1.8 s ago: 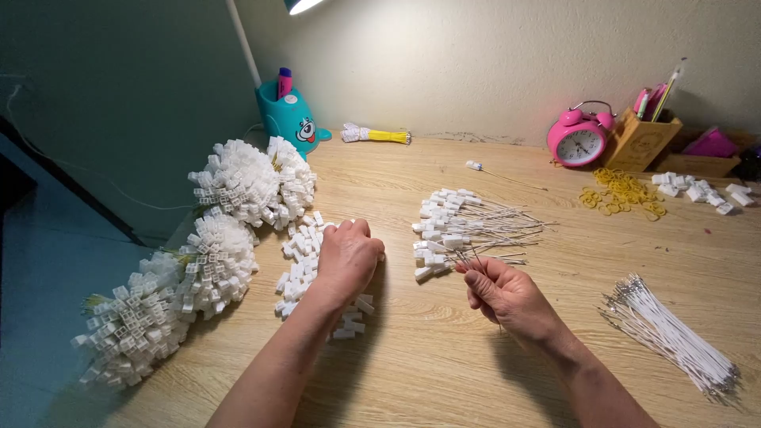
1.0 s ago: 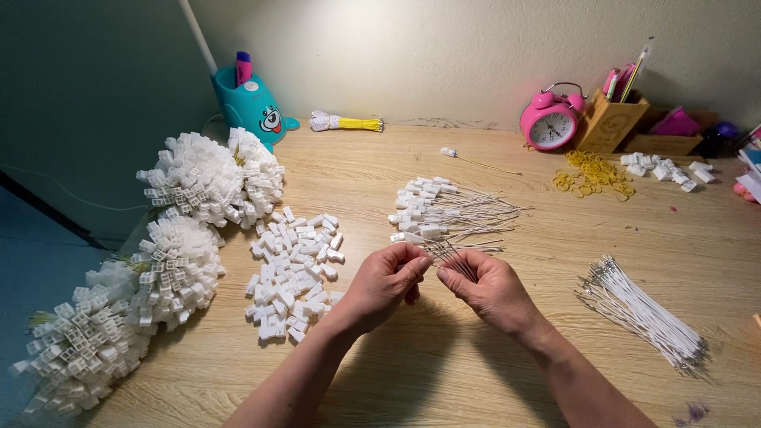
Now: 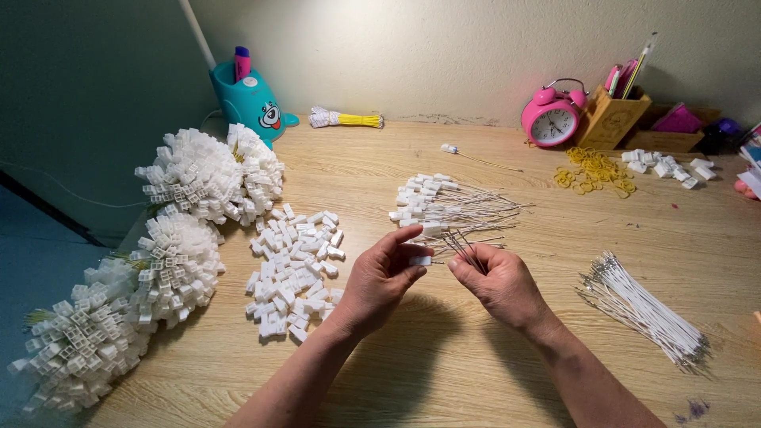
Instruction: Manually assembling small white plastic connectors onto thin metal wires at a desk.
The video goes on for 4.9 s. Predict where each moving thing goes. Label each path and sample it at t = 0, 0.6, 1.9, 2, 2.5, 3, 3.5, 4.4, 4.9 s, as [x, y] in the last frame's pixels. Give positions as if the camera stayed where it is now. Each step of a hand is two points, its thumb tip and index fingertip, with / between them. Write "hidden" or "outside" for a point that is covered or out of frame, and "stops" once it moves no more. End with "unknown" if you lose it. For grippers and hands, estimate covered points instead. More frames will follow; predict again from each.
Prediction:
small bunch of thin wires: [467, 253] [458, 260] [471, 232] [467, 233] [456, 242] [453, 246] [474, 248] [467, 254] [469, 252]
white plastic connector: hidden hidden hidden hidden [414, 236] [422, 244] [427, 254] [422, 254] [422, 258]
left hand: [425, 270]/[421, 225] [436, 277]/[437, 242] [337, 260]/[338, 254] [337, 258]/[336, 254] [408, 236]/[417, 231] [421, 242]/[426, 246] [427, 255]/[434, 246] [418, 258]/[423, 244] [419, 261]/[424, 248]
right hand: [453, 264]/[455, 267] [445, 272]/[447, 275] [468, 242]/[462, 251] [466, 244]/[460, 254] [453, 248]/[449, 256] [451, 253]/[445, 256] [459, 253]/[457, 254] [451, 265]/[451, 266] [451, 263]/[453, 260]

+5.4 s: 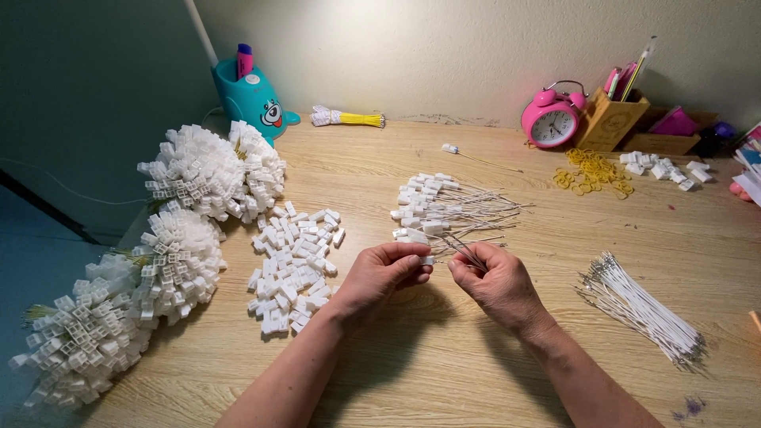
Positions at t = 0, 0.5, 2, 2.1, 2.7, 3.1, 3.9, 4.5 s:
small bunch of thin wires: [467, 254] [471, 252] [461, 259] [460, 258] [459, 257] [458, 258] [512, 225] [459, 240]
white plastic connector: [427, 260] [421, 256] [430, 263] [431, 262] [432, 262] [433, 263] [410, 241] [408, 296]
left hand: [420, 260]/[426, 250] [414, 254]/[420, 245] [425, 259]/[427, 251] [426, 259]/[426, 251] [425, 260]/[424, 250] [427, 262]/[426, 251] [411, 238]/[413, 224] [335, 242]/[340, 245]
right hand: [452, 267]/[454, 264] [455, 267]/[456, 264] [446, 268]/[449, 268] [447, 267]/[449, 267] [450, 267]/[448, 267] [448, 268]/[447, 267] [502, 234]/[492, 234] [463, 252]/[461, 254]

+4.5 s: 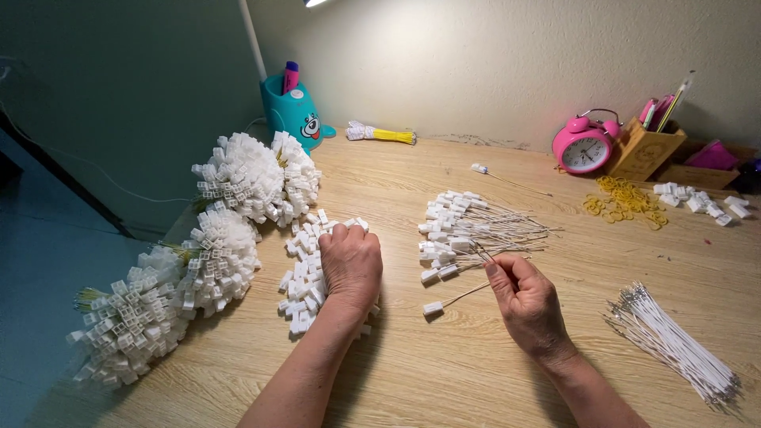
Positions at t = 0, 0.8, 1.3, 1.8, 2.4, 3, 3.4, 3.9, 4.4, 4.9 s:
small bunch of thin wires: [486, 257] [479, 266] [467, 275] [463, 278] [499, 269] [506, 264] [497, 264] [497, 260] [505, 267] [503, 272]
white plastic connector: hidden [446, 265] [449, 268] [449, 284] [460, 270] [455, 264] [458, 267] [459, 262] [459, 267] [462, 272]
left hand: [362, 251]/[367, 254] [442, 270]/[452, 252] [448, 268]/[446, 274] [444, 279]/[447, 281] [459, 267]/[462, 263] [457, 271]/[459, 247] [465, 274]/[461, 258] [452, 261]/[459, 256] [459, 270]/[458, 252] [463, 278]/[461, 258]
right hand: [490, 269]/[488, 271] [478, 276]/[476, 276] [462, 277]/[464, 285] [463, 284]/[466, 291] [482, 271]/[480, 268] [491, 272]/[492, 278] [492, 272]/[491, 281] [493, 270]/[499, 288] [493, 271]/[491, 283] [490, 274]/[491, 281]

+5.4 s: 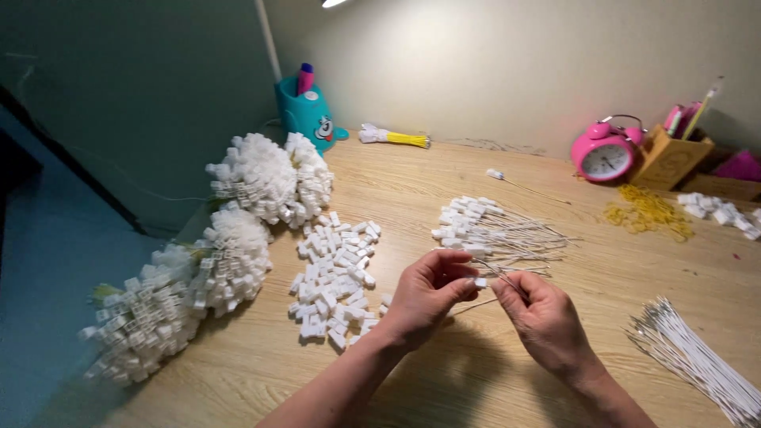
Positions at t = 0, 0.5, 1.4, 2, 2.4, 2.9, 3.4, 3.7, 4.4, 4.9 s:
small bunch of thin wires: [499, 276] [561, 254] [547, 267] [538, 274] [532, 274] [522, 275] [518, 278] [512, 276] [505, 269] [504, 273]
white plastic connector: [479, 283] [424, 271] stops
white plastic connector: hidden hidden [476, 253] [468, 267] [469, 267] [472, 269] stops
left hand: [473, 283]/[471, 260] [401, 229]/[406, 227] [475, 255]/[477, 240] [461, 273]/[470, 256] [462, 272]/[470, 257] [466, 270]/[470, 259] [466, 270]/[468, 260] [467, 268]/[468, 258] [463, 267]/[465, 255] [471, 267]/[474, 261]
right hand: [496, 285]/[497, 300] [561, 262]/[556, 250] [523, 268]/[521, 268] [513, 271]/[514, 269] [509, 271]/[509, 269] [503, 278]/[505, 274] [504, 279]/[505, 272] [498, 278]/[499, 274] [492, 272]/[493, 266] [494, 277]/[490, 269]

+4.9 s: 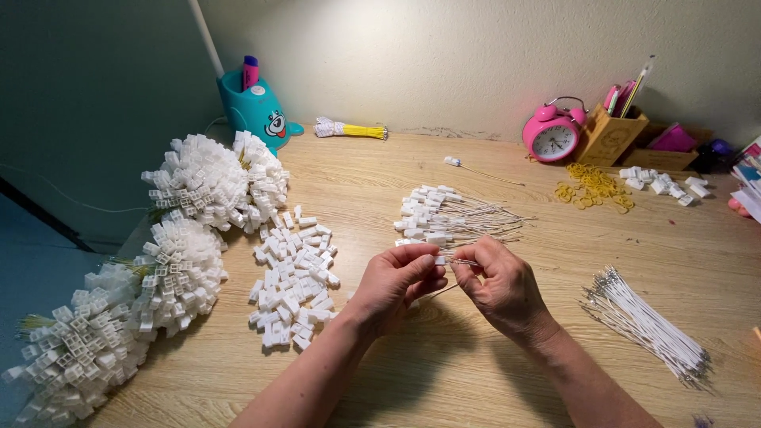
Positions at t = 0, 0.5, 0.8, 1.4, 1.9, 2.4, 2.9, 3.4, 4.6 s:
small bunch of thin wires: [465, 262] [522, 223] [513, 220] [481, 252] [467, 260] [444, 267] [481, 239] [480, 245] [472, 253]
white plastic connector: [410, 306] [411, 307] [411, 307] [411, 284] [411, 284] [413, 282] stops
white plastic connector: [440, 260] [416, 248] hidden hidden hidden hidden hidden hidden hidden
white plastic connector: hidden hidden hidden hidden hidden hidden [442, 235] [442, 241] [450, 255]
left hand: [434, 258]/[436, 252] [438, 280]/[434, 249] [417, 311]/[406, 298] [362, 298]/[366, 279] [353, 295]/[354, 303] [380, 253]/[389, 245] [435, 237]/[438, 228] [439, 247]/[438, 231] [449, 261]/[447, 241]
right hand: [456, 266]/[452, 258] [515, 234]/[511, 222] [508, 236]/[504, 235] [465, 262]/[463, 258] [453, 274]/[449, 268] [440, 275]/[441, 277] [482, 242]/[476, 247] [479, 250]/[476, 258] [472, 257]/[467, 259]

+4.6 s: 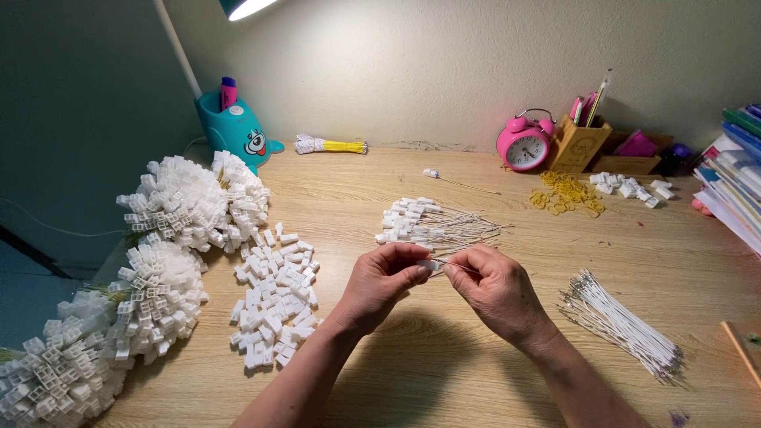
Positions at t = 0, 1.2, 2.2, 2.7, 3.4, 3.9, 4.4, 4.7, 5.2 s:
small bunch of thin wires: [449, 263] [475, 229] [438, 222] [434, 222] [434, 221] [430, 227] stops
left hand: [428, 271]/[426, 252] [345, 318]/[344, 295] [401, 213]/[399, 209] [393, 213]/[396, 207] [401, 213]/[405, 202] [405, 218]/[409, 206] [403, 219]/[405, 211] [404, 219]/[408, 210] [408, 224]/[410, 214]
right hand: [450, 267]/[446, 268] [473, 248]/[475, 245] [446, 230]/[441, 227] [438, 227]/[435, 224] [443, 223]/[445, 228] [431, 226]/[437, 233] stops

